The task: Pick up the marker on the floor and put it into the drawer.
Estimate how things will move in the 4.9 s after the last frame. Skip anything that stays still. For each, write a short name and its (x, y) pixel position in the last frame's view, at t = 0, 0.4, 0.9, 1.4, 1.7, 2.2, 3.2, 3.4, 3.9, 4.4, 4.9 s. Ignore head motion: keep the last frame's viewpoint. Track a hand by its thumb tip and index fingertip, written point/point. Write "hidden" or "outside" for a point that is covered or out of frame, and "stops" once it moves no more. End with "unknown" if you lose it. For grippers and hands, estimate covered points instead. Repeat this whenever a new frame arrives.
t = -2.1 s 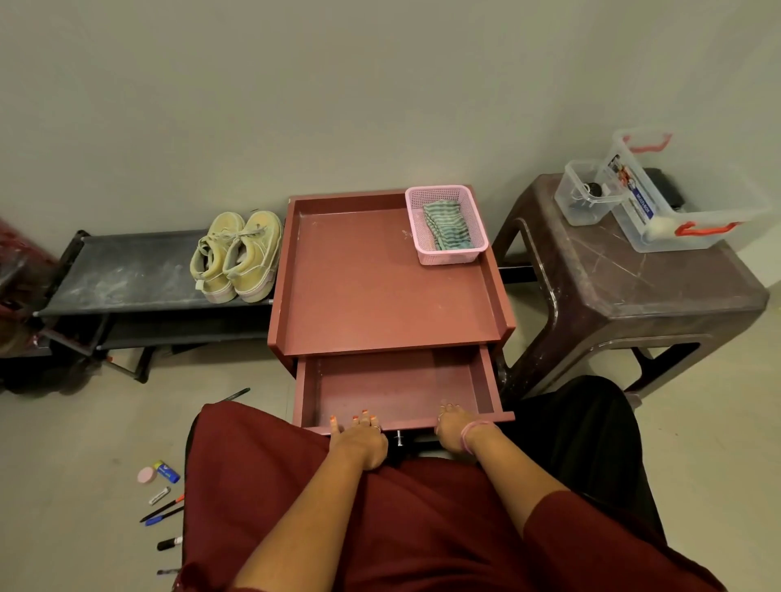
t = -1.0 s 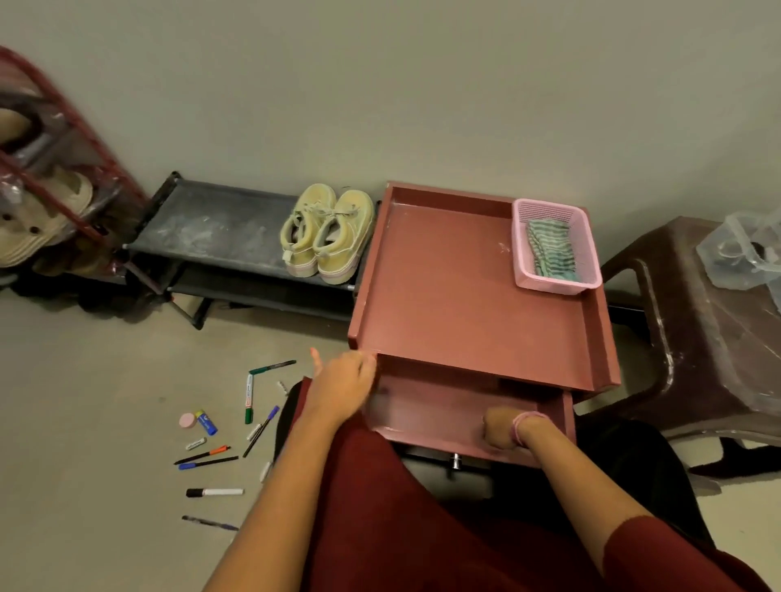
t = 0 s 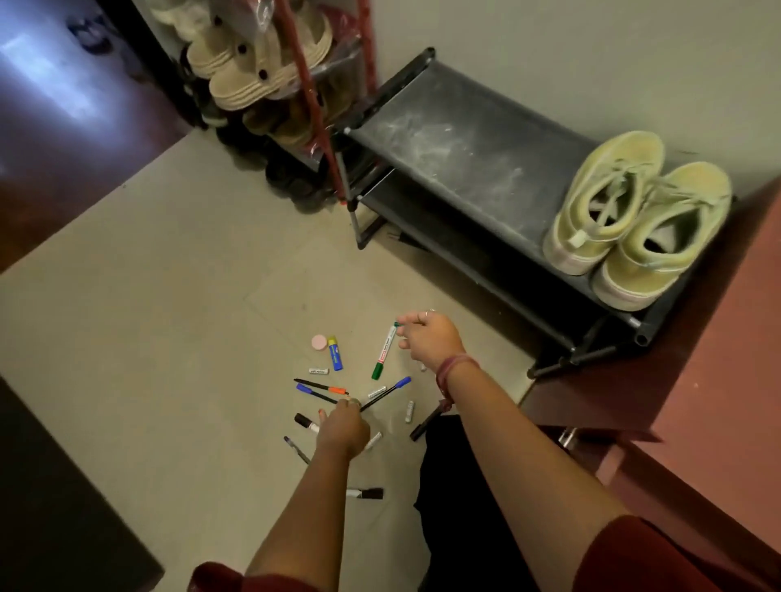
all-black marker: (427, 422) (427, 422) (433, 410) (415, 352) (406, 336) (402, 351) (434, 323) (439, 322) (433, 322) (426, 326) (426, 328)
white marker with black cap: (310, 425) (310, 425) (310, 425) (310, 425) (310, 425) (317, 428) (430, 335) (431, 333) (428, 333) (422, 336) (421, 339)
white marker with green cap: (384, 352) (384, 352) (384, 352) (384, 352) (384, 352) (384, 352) (384, 352) (383, 348) (389, 357) (314, 410) (343, 511)
left hand: (360, 421)/(359, 406) (409, 436)/(411, 424) (419, 451)/(413, 433) (409, 379)/(418, 376) (406, 384)/(420, 380) (341, 416)/(338, 424) (379, 353)/(384, 348) (388, 370)/(384, 361) (388, 375)/(382, 366) (332, 429)/(324, 425) (365, 475)/(365, 495)
right hand: (411, 332)/(396, 325) (437, 330)/(423, 323) (420, 336)/(416, 330) (415, 326)/(427, 312) (379, 338)/(377, 348) (382, 355)/(375, 355) (412, 306)/(414, 319) (419, 303)/(418, 315) (413, 307)/(413, 314) (405, 313)/(404, 319) (402, 318)/(402, 322)

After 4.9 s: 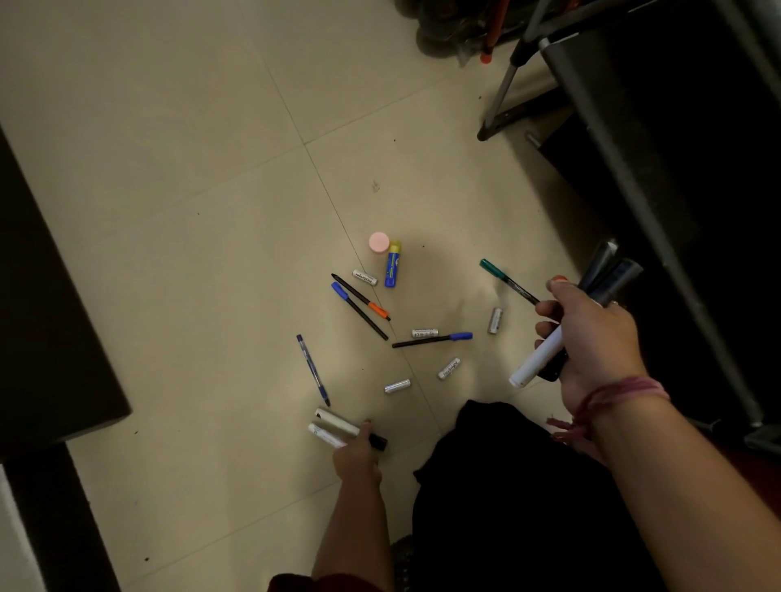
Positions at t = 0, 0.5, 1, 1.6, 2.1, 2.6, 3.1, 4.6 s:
all-black marker: (578, 308) (577, 308) (591, 301) outside hidden hidden outside hidden
white marker with black cap: (574, 325) (573, 325) (604, 330) hidden hidden hidden outside outside
white marker with green cap: (334, 441) (336, 449) (389, 383) (679, 494) hidden hidden outside outside
white marker with black cap: (350, 428) (345, 442) (415, 393) hidden hidden hidden hidden outside
left hand: (374, 420)/(364, 438) (359, 441)/(369, 450) (412, 376)/(422, 381) (759, 508)/(730, 453) unknown
right hand: (553, 276)/(553, 283) (551, 275)/(549, 283) (549, 239)/(551, 283) outside unknown

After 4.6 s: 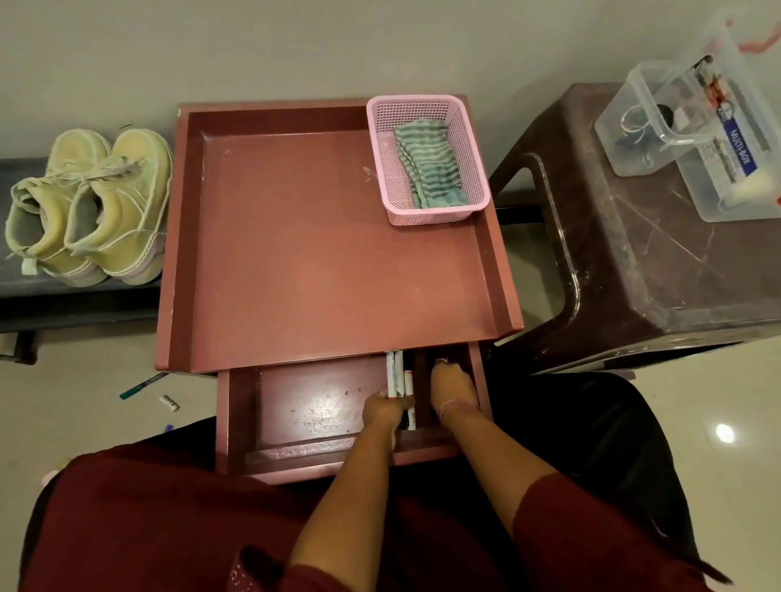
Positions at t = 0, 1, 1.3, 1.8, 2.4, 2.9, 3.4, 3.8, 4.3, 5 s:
white marker with black cap: (410, 393) (439, 387) (439, 387) (439, 387) (439, 387) (439, 387) (439, 387) (439, 387) (439, 387) hidden
white marker with green cap: (392, 385) (398, 381) (417, 385) (416, 374) (426, 382) (426, 381) (425, 379) (425, 386) (425, 386) hidden
white marker with black cap: (400, 382) (407, 378) (425, 374) (425, 374) (433, 378) (433, 378) (432, 376) (433, 385) (433, 385) hidden
left hand: (413, 403)/(403, 397) (420, 397)/(406, 389) (414, 393)/(403, 388) (422, 379)/(406, 374) (416, 399)/(421, 389) (429, 402)/(422, 383) (441, 409)/(434, 375) (404, 403)/(402, 396) (308, 408)/(312, 391) outside
right hand: (448, 378)/(444, 371) (459, 386)/(455, 384) (490, 383)/(483, 377) (476, 381)/(472, 378) (476, 391)/(474, 380) (476, 389)/(474, 379) (476, 388)/(474, 380) (480, 387)/(476, 377) (430, 384)/(429, 377) outside

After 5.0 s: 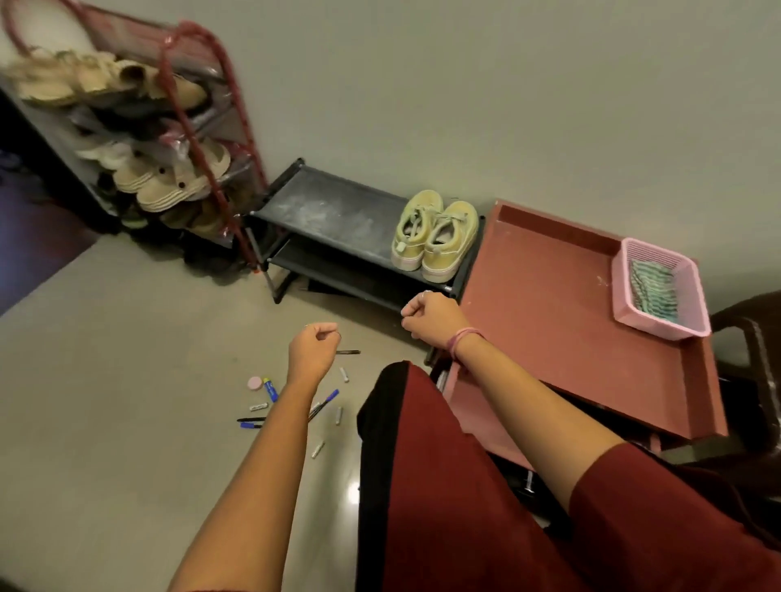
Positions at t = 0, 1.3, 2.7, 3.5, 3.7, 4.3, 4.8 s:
clear blue ballpoint pen: hidden (261, 490) (252, 404) (283, 337) stops
left hand: (333, 334)/(335, 327) (283, 486)/(282, 497) (278, 408)/(273, 405) (278, 415)/(264, 412) (276, 416)/(266, 413) (279, 432)/(282, 436) (287, 441)/(280, 453)
right hand: (410, 322)/(404, 323) (300, 381)/(284, 377) (274, 362)/(268, 362) (275, 332)/(269, 337) (271, 333)/(266, 338) stops

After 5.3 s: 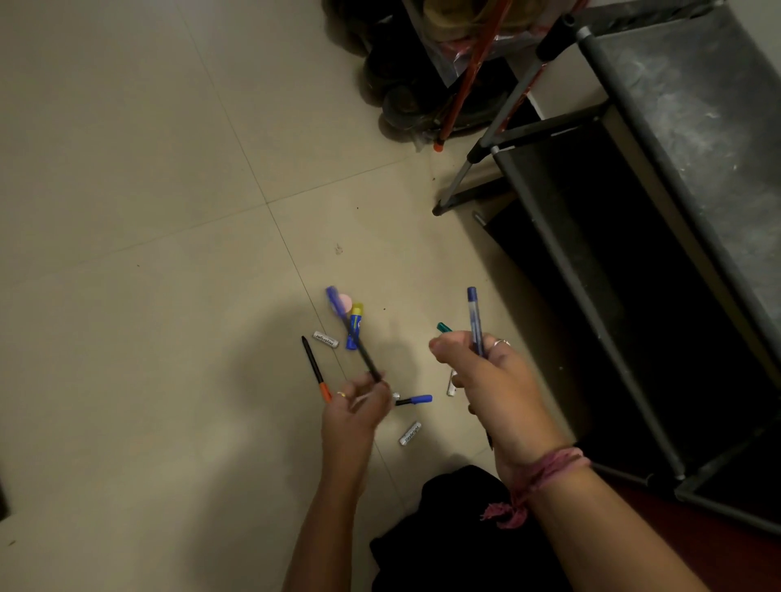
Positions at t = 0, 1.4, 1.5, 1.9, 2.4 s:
clear blue ballpoint pen: (481, 360) (518, 336) (528, 333) (544, 336) (556, 332)
black pen with blue cap: (355, 336) (524, 346) (533, 345) (546, 345) (562, 340)
black pen with orange cap: (317, 370) (320, 382) (322, 383) (380, 393) (392, 392)
black pen with blue cap: (404, 402) (404, 402) (404, 402) (396, 404) (410, 380)
left hand: (394, 391)/(396, 383) (328, 403)/(318, 412) (324, 405)/(315, 412) (364, 406)/(362, 395) (380, 398)/(379, 397)
right hand: (430, 339)/(434, 350) (506, 307)/(489, 300) (514, 307)/(496, 299) (533, 306)/(512, 297) (546, 306)/(527, 295)

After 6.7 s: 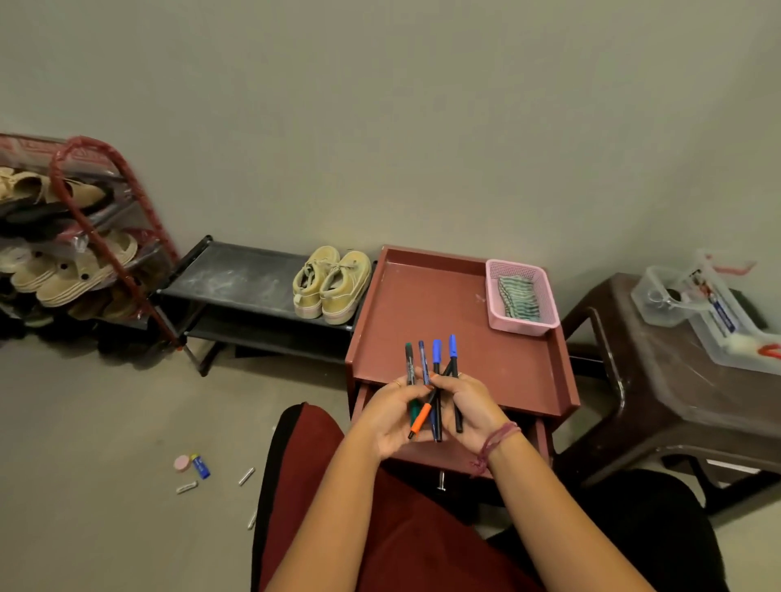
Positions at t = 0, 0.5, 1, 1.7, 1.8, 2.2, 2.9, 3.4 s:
black pen with blue cap: (437, 391) (441, 418) (444, 441) (445, 436) (444, 434) (438, 438) (437, 435) (445, 437)
black pen with orange cap: (431, 399) (461, 427) (484, 461) (489, 472) (488, 469) (491, 458) (475, 458) (464, 443)
black pen with blue cap: (456, 383) (475, 413) (498, 448) (501, 462) (501, 459) (497, 438) (483, 436) (483, 427)
right hand: (429, 379)/(414, 373) (455, 407)/(452, 405) (480, 447)/(470, 443) (478, 466)/(472, 463) (479, 467)/(473, 463) (483, 438)/(480, 439) (485, 446)/(489, 447) (463, 435)/(463, 439)

